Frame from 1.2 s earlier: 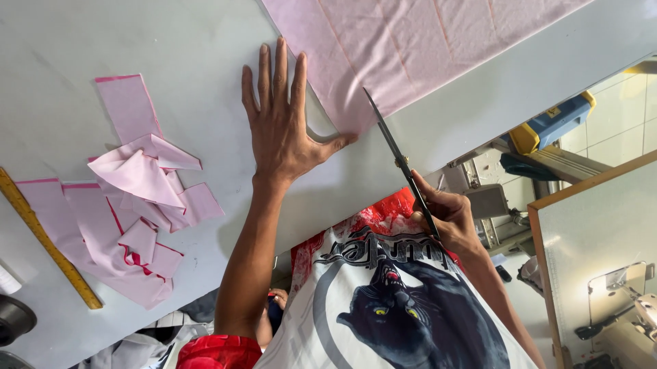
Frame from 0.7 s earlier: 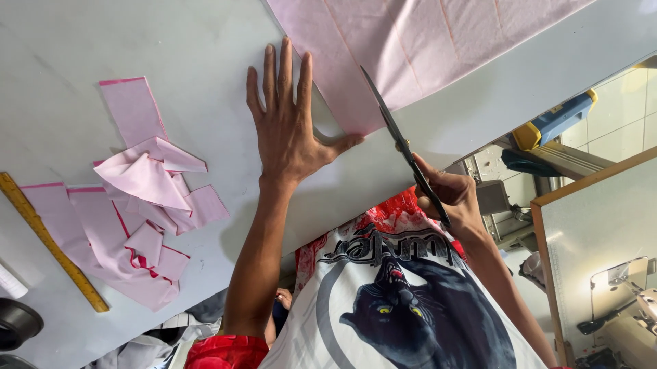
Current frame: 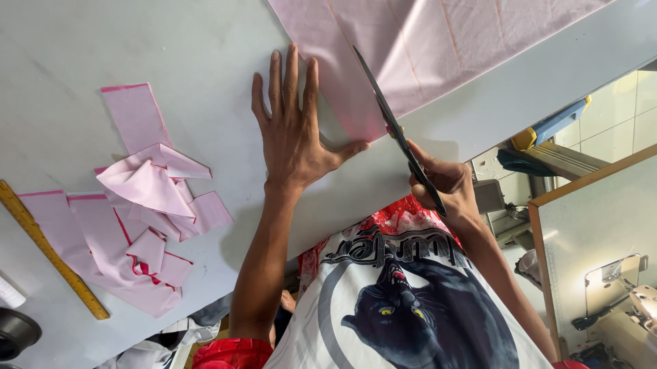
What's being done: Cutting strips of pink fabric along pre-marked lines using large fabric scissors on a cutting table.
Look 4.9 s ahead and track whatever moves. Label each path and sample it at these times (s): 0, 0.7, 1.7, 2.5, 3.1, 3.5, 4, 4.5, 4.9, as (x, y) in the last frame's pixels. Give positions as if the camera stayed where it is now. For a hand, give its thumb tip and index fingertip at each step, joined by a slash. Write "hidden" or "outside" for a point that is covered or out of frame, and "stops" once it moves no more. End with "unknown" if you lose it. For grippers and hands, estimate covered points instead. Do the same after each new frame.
large black fabric scissors: (400, 136) (387, 112) (374, 82) (355, 43) (343, 19) (337, 11) outside outside outside
left hand: (379, 140)/(312, 59) (375, 141)/(311, 59) (374, 139)/(313, 58) (370, 136)/(311, 59) (374, 144)/(310, 61) (373, 143)/(311, 62) (371, 149)/(314, 63) stops
right hand: (413, 188)/(409, 143) (397, 168)/(397, 122) (388, 142)/(387, 96) (371, 99)/(368, 56) (357, 73)/(353, 30) (355, 73)/(347, 23) (341, 54)/(341, 4) (330, 31)/outside (326, 24)/outside

